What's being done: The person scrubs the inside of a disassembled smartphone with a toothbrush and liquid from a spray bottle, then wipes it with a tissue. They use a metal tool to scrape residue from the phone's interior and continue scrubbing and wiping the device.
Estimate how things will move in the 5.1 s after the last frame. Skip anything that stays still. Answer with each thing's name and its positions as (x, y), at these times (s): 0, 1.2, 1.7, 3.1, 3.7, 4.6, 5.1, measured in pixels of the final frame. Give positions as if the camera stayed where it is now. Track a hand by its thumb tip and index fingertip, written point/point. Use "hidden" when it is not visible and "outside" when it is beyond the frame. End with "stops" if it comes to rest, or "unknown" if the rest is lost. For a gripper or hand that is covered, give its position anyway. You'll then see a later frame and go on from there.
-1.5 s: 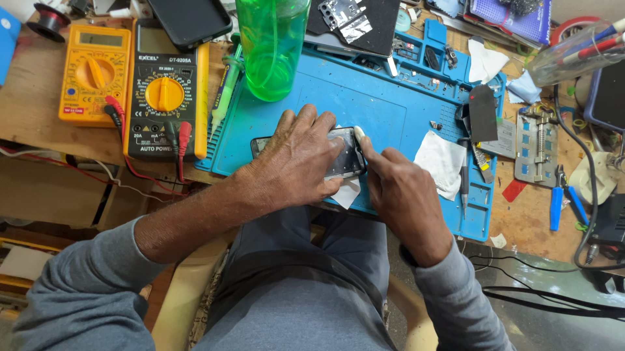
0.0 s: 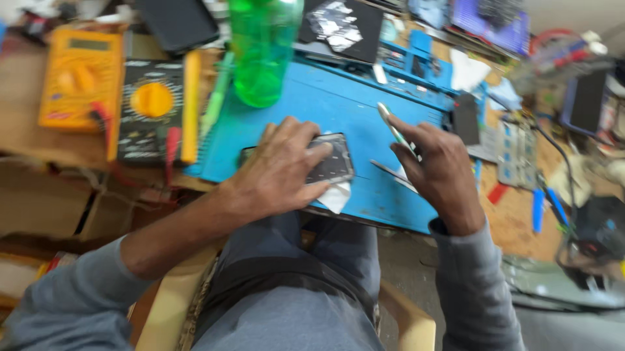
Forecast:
thin metal scraping tool: (394, 175) (434, 175) (394, 168) (379, 163) (377, 154) (375, 152) (372, 151)
left hand: (325, 188)/(323, 152) (329, 194)/(340, 145) (337, 192)/(330, 163) (337, 190)/(322, 164) (336, 190)/(321, 167) (330, 189)/(332, 162) (328, 187)/(327, 163)
right hand: (391, 144)/(384, 112) (414, 174)/(421, 169) (371, 159)/(371, 149) (364, 153)/(359, 141) (363, 151)/(358, 138) (353, 144)/(348, 134) (351, 142)/(348, 133)

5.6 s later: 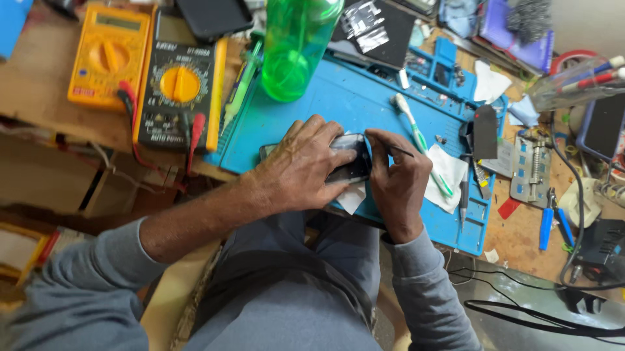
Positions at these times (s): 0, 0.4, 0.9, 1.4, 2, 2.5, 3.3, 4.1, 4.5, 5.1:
disassembled smartphone: (316, 162) (310, 167) (309, 166) (306, 164) (312, 165) (311, 166) (306, 169) (297, 165) (300, 161) (308, 154)
thin metal scraping tool: (391, 146) (365, 157) (355, 165) (375, 135) (386, 132) (350, 145) (382, 129) (354, 132) (357, 130) (313, 147)
left hand: (349, 191)/(349, 159) (312, 200)/(320, 158) (312, 201)/(316, 160) (319, 210)/(315, 156) (320, 207)/(315, 157) (318, 204)/(316, 159) (304, 211)/(304, 164) (296, 203)/(295, 167) (296, 199)/(281, 159) (292, 195)/(234, 104)
right hand: (372, 139)/(372, 132) (355, 140)/(355, 131) (346, 146)/(344, 136) (356, 134)/(356, 128) (361, 128)/(361, 123) (350, 131)/(351, 127) (361, 127)/(360, 121) (323, 138)/(320, 130) (320, 126)/(317, 118) (287, 147)/(286, 140)

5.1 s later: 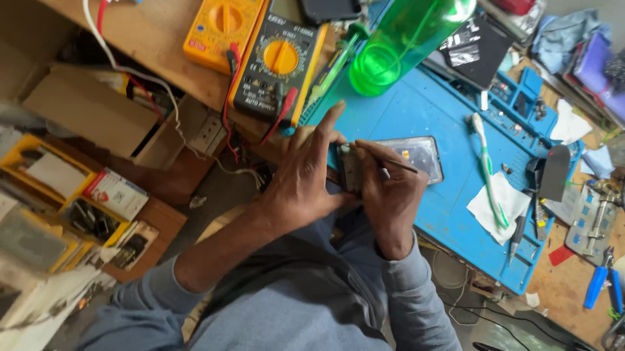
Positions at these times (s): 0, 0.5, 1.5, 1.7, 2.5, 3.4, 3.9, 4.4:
disassembled smartphone: (389, 164) (391, 162) (391, 164) (390, 163) (392, 170) (393, 167) (399, 174) (416, 182)
thin metal scraping tool: (387, 159) (388, 159) (389, 161) (388, 160) (381, 168) (378, 169) (389, 171) (411, 164)
left hand: (355, 200)/(338, 101) (356, 201)/(336, 97) (355, 202)/(331, 98) (354, 201)/(331, 97) (349, 200)/(333, 97) (348, 196)/(340, 98) (355, 200)/(350, 103) (369, 213)/(370, 109)
right hand: (360, 153)/(361, 146) (364, 151)/(362, 142) (364, 151)/(364, 142) (361, 151)/(360, 142) (362, 155)/(361, 145) (358, 156)/(360, 146) (370, 156)/(371, 145) (384, 156)/(389, 149)

